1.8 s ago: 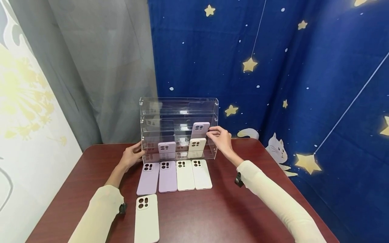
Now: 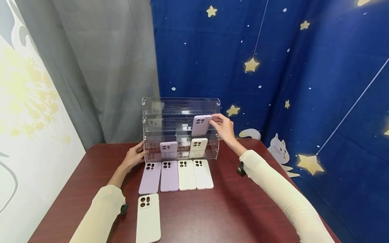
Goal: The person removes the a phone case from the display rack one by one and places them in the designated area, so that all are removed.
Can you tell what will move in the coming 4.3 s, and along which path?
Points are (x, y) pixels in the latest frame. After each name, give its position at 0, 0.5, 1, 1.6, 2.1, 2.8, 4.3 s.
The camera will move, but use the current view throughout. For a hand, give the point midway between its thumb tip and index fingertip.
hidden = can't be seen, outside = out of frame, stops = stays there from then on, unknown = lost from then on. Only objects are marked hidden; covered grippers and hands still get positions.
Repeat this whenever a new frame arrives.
purple phone case: (201, 125) (197, 123) (190, 130) (182, 139) (178, 154) (173, 172) (171, 213)
right hand: (207, 119) (204, 118) (197, 121) (189, 129) (184, 139) (177, 156) (172, 193)

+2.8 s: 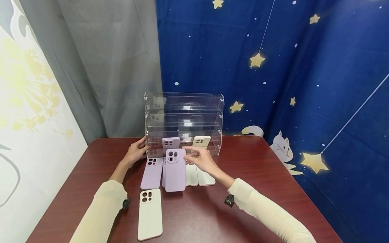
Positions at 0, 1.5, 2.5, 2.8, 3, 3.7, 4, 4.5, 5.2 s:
purple phone case: (176, 169) (173, 209) stops
right hand: (180, 153) (174, 190) (178, 181) (179, 172) (181, 166) (180, 148) (178, 141) (174, 140) (177, 137)

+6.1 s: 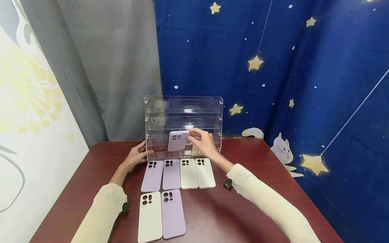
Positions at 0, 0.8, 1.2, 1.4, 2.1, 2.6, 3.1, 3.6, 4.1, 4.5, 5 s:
purple phone case: (178, 140) (183, 153) (186, 163) (188, 169) (191, 181) (193, 194) (194, 205) (194, 209) stops
right hand: (183, 134) (189, 144) (191, 150) (192, 154) (194, 165) (195, 176) (194, 185) (194, 190) (195, 193) (195, 193) (197, 184)

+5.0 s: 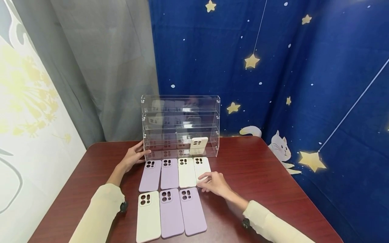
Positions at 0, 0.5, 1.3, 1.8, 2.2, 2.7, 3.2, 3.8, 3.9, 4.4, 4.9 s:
cream phone case: (198, 146) (198, 146) (198, 146) (198, 146) (198, 146) (198, 146) (200, 142) (204, 142) (205, 143) (209, 156) (213, 178)
right hand: (194, 183) (196, 166) (199, 150) (202, 146) (203, 142) (202, 141) (205, 139) (209, 137) (211, 138) (214, 146) (215, 164)

